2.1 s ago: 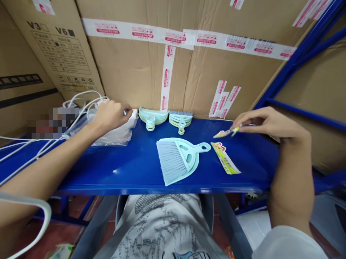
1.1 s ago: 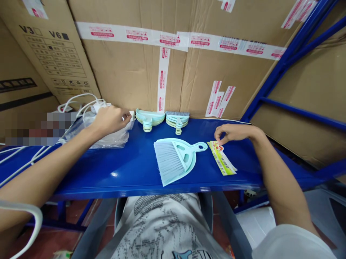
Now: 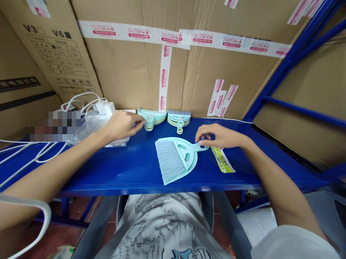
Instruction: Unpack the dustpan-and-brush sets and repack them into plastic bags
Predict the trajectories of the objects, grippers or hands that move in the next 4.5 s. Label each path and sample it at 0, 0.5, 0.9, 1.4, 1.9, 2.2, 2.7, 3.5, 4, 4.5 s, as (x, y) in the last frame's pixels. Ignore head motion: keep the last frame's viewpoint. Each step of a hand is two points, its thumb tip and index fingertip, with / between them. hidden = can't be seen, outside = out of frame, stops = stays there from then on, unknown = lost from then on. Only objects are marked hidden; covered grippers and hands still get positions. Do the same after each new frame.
light blue dustpan: (180, 163) (177, 158) (155, 103) (154, 115) stops
light blue hand brush: (177, 158) (177, 154) (158, 102) (157, 93) (174, 115) (175, 114) (173, 115) (176, 115) (175, 115) (179, 115)
left hand: (144, 123)/(142, 125) (143, 122)/(141, 125) (138, 117)/(135, 122) (143, 118)/(145, 117) (147, 125)/(153, 118) (147, 126)/(153, 118) stops
right hand: (197, 144)/(196, 143) (193, 161)/(191, 160) (159, 116)/(163, 112) (153, 99)/(159, 102) (171, 122)/(173, 115) (174, 119)/(176, 115) (176, 120)/(176, 117) (177, 128)/(176, 116) (175, 126)/(175, 115) (178, 124)/(172, 115)

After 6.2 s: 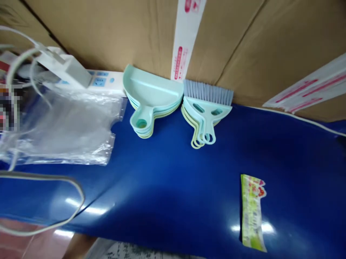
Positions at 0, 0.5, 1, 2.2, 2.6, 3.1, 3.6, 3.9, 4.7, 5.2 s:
light blue dustpan: (151, 94) (151, 94) (151, 94) (157, 97) (155, 96) (114, 108) (200, 205) (151, 190) (145, 175) (145, 175)
light blue dustpan: hidden hidden hidden hidden hidden (188, 124) (199, 198) (212, 201) stops

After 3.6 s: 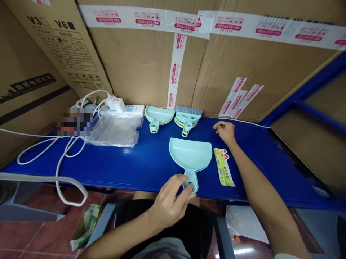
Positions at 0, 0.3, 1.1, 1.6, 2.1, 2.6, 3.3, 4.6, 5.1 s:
light blue dustpan: (190, 156) (163, 155) (157, 154) stops
light blue dustpan: (190, 158) (198, 158) stops
left hand: (191, 192)/(196, 187) (146, 198)/(157, 198) (148, 182)/(156, 173) (143, 126)/(144, 119) (159, 134)/(159, 136) (162, 149)/(168, 147) (162, 149)/(168, 148) (157, 130)/(159, 125) (153, 123)/(156, 117)
right hand: (218, 126)/(213, 128) (210, 126)/(207, 127) (196, 153)/(196, 143) (196, 151)/(196, 142) (197, 150)/(196, 142) (198, 151)/(196, 143) (198, 154)/(192, 143) (216, 122)/(218, 124) (212, 119)/(212, 120)

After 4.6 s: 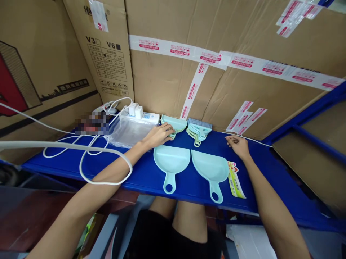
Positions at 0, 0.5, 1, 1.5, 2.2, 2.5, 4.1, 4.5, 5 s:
light blue hand brush: (200, 128) (200, 128) (197, 128) (198, 130) (207, 107) (181, 127) hidden (209, 166) (210, 168)
light blue hand brush: hidden hidden hidden hidden (207, 124) (183, 144) (171, 160) stops
left hand: (172, 138)/(174, 134) (172, 132)/(174, 127) (170, 130)/(173, 128) (167, 129)/(171, 127) (162, 124)/(167, 124) (154, 120)/(158, 120) (160, 123)/(163, 125) (161, 124)/(164, 125) (162, 125)/(165, 127)
right hand: (225, 137)/(225, 139) (223, 134)/(221, 135) (198, 135)/(195, 132) (199, 133)/(199, 133) (218, 122)/(217, 121) (196, 146)/(194, 147) unknown

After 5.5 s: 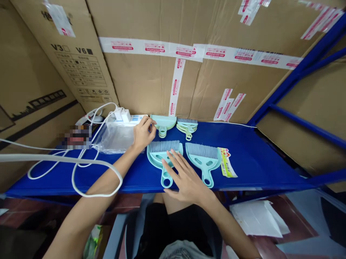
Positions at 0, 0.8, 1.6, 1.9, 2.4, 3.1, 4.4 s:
yellow-green label card: (227, 163) (227, 163) (227, 163) (227, 163) (227, 163) (227, 163) (232, 147)
left hand: (152, 125)/(155, 125) (154, 126)/(158, 127) (155, 126)/(158, 128) (166, 135)/(170, 137) (177, 172)/(184, 148) (176, 167)/(180, 146) (178, 140)/(180, 138)
right hand: (165, 188)/(161, 163) (167, 176)/(162, 168) (159, 190)/(160, 172) (190, 176)/(187, 160) (200, 182)/(196, 160) (222, 153)/(219, 143) (230, 134)/(230, 135)

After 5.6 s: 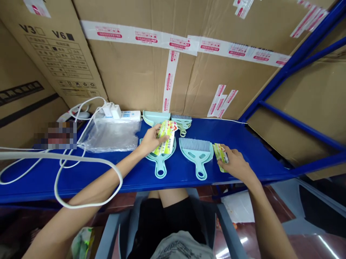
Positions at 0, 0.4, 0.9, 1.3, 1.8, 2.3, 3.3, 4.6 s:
yellow-green label card: (167, 138) (168, 138) (168, 138) (173, 147) (194, 141) (194, 143) stops
left hand: (171, 139)/(168, 130) (172, 140)/(169, 131) (172, 140)/(168, 130) (174, 145)/(171, 138) (158, 138)/(162, 137) (159, 145)/(163, 140) (163, 145)/(166, 141) (160, 145)/(162, 141)

